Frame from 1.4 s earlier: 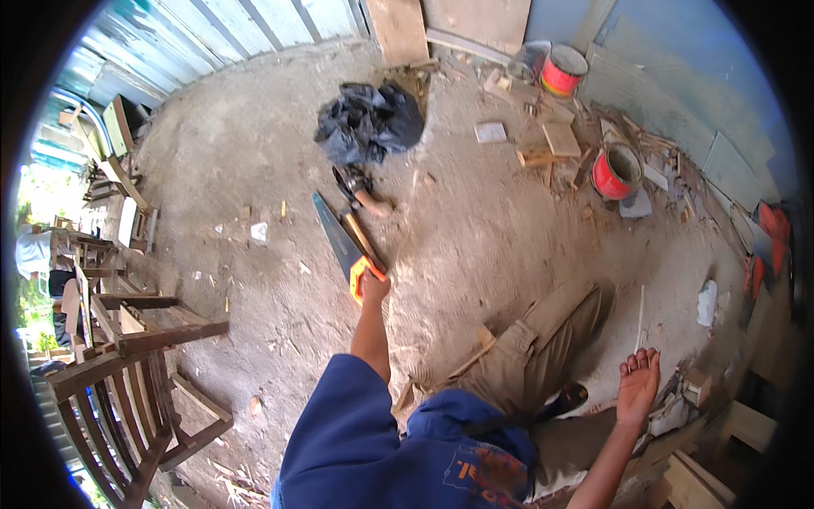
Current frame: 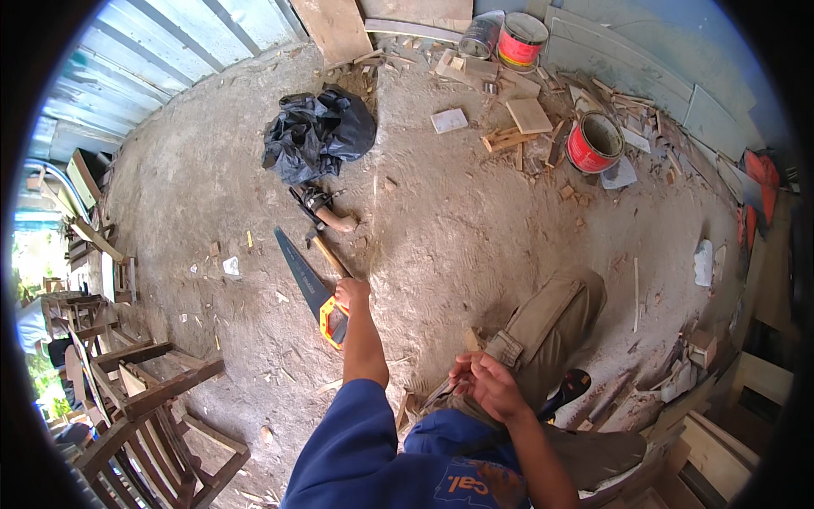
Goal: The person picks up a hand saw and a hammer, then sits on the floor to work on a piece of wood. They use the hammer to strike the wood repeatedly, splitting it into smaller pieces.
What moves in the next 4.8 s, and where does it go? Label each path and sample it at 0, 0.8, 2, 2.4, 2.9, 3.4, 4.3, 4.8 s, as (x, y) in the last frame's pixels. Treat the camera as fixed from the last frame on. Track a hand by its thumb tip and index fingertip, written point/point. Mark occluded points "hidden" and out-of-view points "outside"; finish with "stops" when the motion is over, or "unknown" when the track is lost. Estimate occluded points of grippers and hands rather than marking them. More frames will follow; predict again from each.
hand saw with orange handle: (313, 290) (313, 290) (315, 296) (321, 303) (266, 349) (252, 374) (611, 248) (635, 430)
claw hammer with wooden handle: (331, 256) (413, 298) (433, 327) (429, 325) (381, 322) (353, 338) (346, 360) hidden
left hand: (361, 280)/(341, 285) (437, 345)/(437, 338) (357, 328)/(339, 312) (367, 333)/(354, 330) (302, 377)/(295, 373) (271, 395)/(275, 387) (557, 350)/(572, 312) (598, 404)/(608, 398)
right hand: (479, 363)/(461, 360) (429, 306)/(425, 313) (434, 332)/(432, 340) (432, 325)/(436, 333) (395, 324)/(401, 330) (360, 339)/(369, 347) (597, 339)/(577, 306) (621, 450)/(616, 443)

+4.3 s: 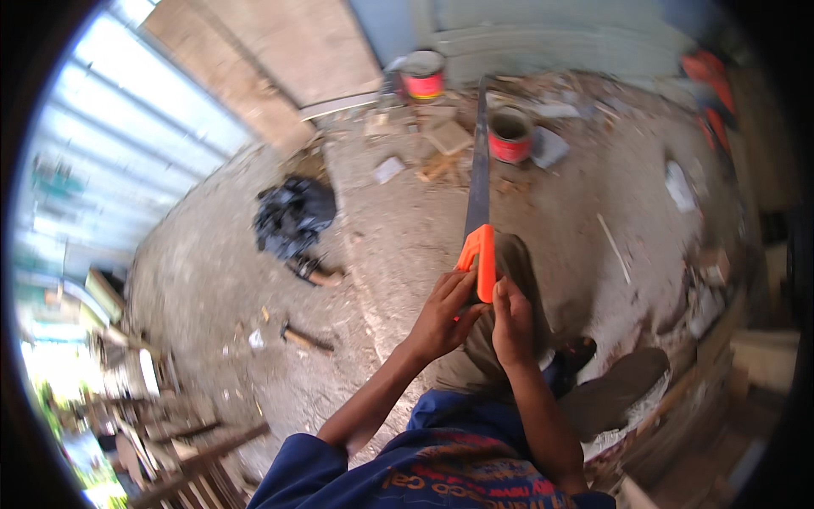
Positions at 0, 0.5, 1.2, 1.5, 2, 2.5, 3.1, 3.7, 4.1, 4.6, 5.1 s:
hand saw with orange handle: (480, 210) (658, 372) (611, 473) (588, 470) (595, 486) (602, 430) (587, 444) stops
cracked brown wooden beam: hidden (588, 416) (588, 416) (578, 429) (592, 398) (672, 311) (652, 319) (652, 388) (670, 384) (637, 359) (601, 313)
left hand: (482, 308)/(478, 273) (581, 353)/(588, 344) (598, 380)/(604, 370) (577, 418)/(598, 422) (588, 389)/(601, 380) (660, 330)/(658, 333) (637, 324)/(649, 344) (630, 374)/(635, 419) (649, 373)/(633, 386) (662, 351)/(658, 336) (613, 267)/(600, 264)
right hand: (495, 283)/(479, 267) (637, 393)/(630, 388) (608, 471)/(604, 464) (583, 465)/(577, 462) (589, 475)/(582, 473) (587, 412)/(582, 421) (594, 395)/(591, 414) (677, 406)/(676, 390) (676, 425)/(678, 410) (644, 374)/(644, 366) (604, 419)/(608, 423)

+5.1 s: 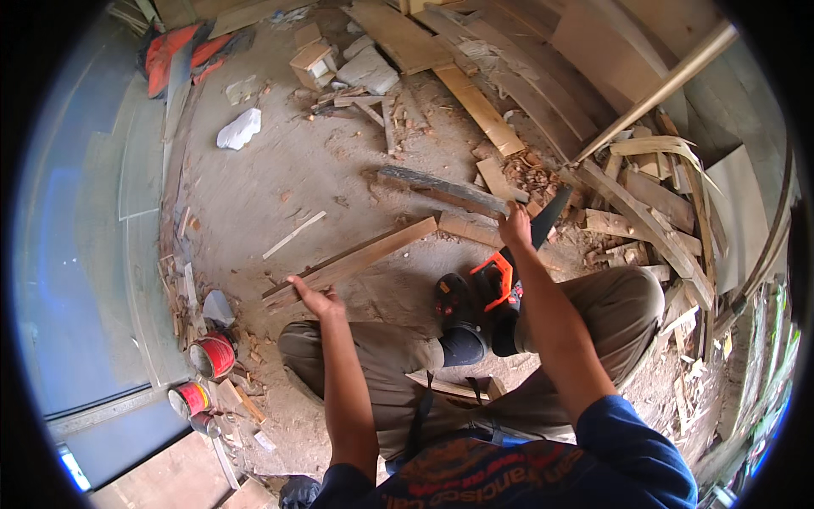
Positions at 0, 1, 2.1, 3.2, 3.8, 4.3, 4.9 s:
hand saw with orange handle: (532, 237) (532, 237) (532, 237) (515, 247) (519, 241) (442, 314) (432, 298)
dark weathered wooden beam with nail: (445, 191) (433, 185) (406, 281) (393, 280) (395, 264) (393, 270) (395, 263)
left hand: (286, 279)/(297, 272) (384, 274)/(383, 270) (419, 303)/(405, 272) (399, 301)/(382, 275) (398, 285)/(383, 263) (393, 289)/(383, 265) (391, 285)/(381, 262)
right hand: (500, 212)/(508, 201) (463, 208)/(486, 204) (470, 200)/(477, 223) (477, 291)/(491, 277) (548, 312)/(544, 309) (477, 374)/(490, 360) (461, 343)/(476, 335)

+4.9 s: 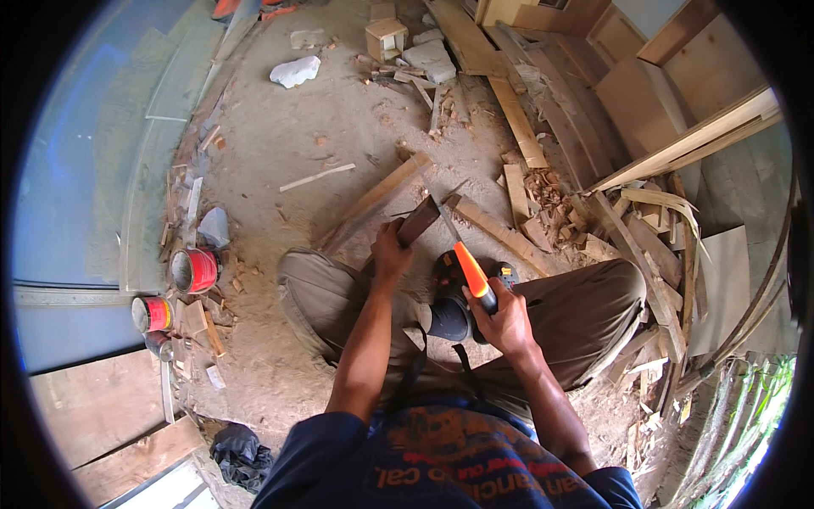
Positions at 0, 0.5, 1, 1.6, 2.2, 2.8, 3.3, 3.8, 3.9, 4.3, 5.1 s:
hand saw with orange handle: (458, 242) (447, 242) (450, 247) (470, 255) (467, 192) (443, 175) (455, 266) (435, 263) (419, 247) (426, 258) (402, 237)
dark weathered wooden beam with nail: (410, 228) (393, 216) (390, 216) (408, 233) (396, 235) (401, 228) (406, 229) (397, 233) (389, 225) (387, 227) (375, 224)
left hand: (402, 244)/(401, 219) (392, 235)/(385, 210) (386, 229)/(380, 204) (414, 246)/(401, 225) (400, 252)/(384, 228) (411, 246)/(398, 207) (415, 237)/(407, 211) (405, 238)/(399, 211) (400, 234)/(391, 208) (401, 238)/(396, 214) (392, 229)/(386, 204)
right hand: (469, 295)/(482, 294) (473, 322)/(479, 306) (471, 319)/(482, 309) (486, 305)/(489, 309) (444, 201)/(454, 212) (428, 201)/(436, 209) (467, 313)/(474, 315) (459, 339)/(464, 329) (440, 320)/(446, 312) (449, 333)/(459, 325) (426, 309)/(430, 291)

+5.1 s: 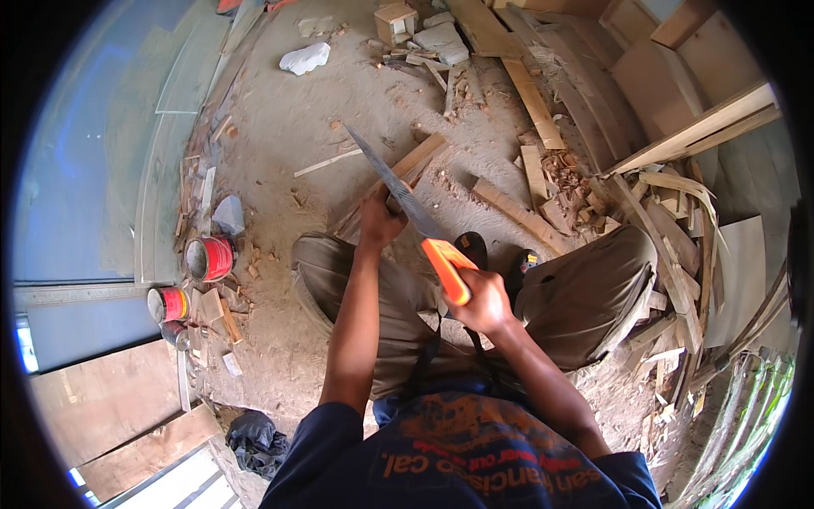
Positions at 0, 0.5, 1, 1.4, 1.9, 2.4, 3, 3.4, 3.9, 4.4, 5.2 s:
hand saw with orange handle: (420, 219) (506, 303) (448, 244) (437, 233) (521, 191) (525, 165) (532, 242) (528, 253) (524, 242) (531, 257) (522, 249)
dark weathered wooden beam with nail: (392, 206) (352, 203) (372, 209) (408, 226) (417, 214) (480, 217) (409, 190) (410, 193) (409, 192) (409, 196) (387, 181)
left hand: (409, 211)/(403, 187) (362, 188)/(358, 171) (372, 179)/(366, 162) (404, 181)/(401, 176) (412, 180)/(403, 167) (494, 234)/(474, 192) (463, 176)/(460, 141) (461, 184)/(465, 157) (460, 182)/(465, 154) (462, 189)/(468, 158) (443, 162)/(441, 131)
right hand: (445, 292)/(448, 273) (521, 366)/(524, 360) (491, 339)/(496, 335) (480, 326)/(487, 322) (513, 250)/(516, 258) (507, 206)/(510, 207) (521, 295)/(529, 308) (519, 305)/(527, 322) (518, 300)/(524, 315) (526, 309)/(531, 323) (521, 317)/(523, 313)

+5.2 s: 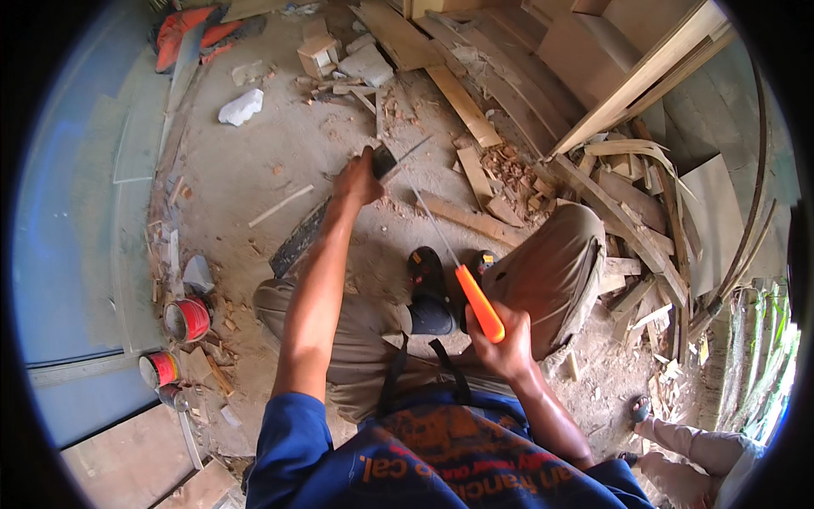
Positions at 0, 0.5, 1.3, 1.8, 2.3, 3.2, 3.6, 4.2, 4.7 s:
hand saw with orange handle: (454, 258) (438, 229) (468, 239) (558, 101) (520, 190) (516, 199) stops
claw hammer with wooden handle: (572, 364) (572, 364) (572, 364) (572, 364) (572, 364) (565, 357) (554, 333) (646, 274) (441, 295)
dark weathered wooden beam with nail: (328, 216) (334, 221) (319, 211) (376, 189) (390, 211) (371, 191) (361, 188) (384, 204) (337, 236)
left hand: (378, 187)/(370, 157) (383, 205)/(381, 174) (372, 193)/(357, 146) (387, 212)/(374, 170) (400, 227)/(403, 186) (371, 199)/(360, 159) (358, 198)/(351, 177) (375, 199)/(357, 177) (308, 238)/(291, 230)
right hand: (472, 322)/(474, 317) (446, 275)/(455, 289) (480, 293)/(483, 301) (558, 175)/(572, 177) (497, 232)/(511, 222) (555, 349)/(563, 347) (548, 333)/(555, 334) (654, 250)/(642, 233) (426, 267)/(428, 273)

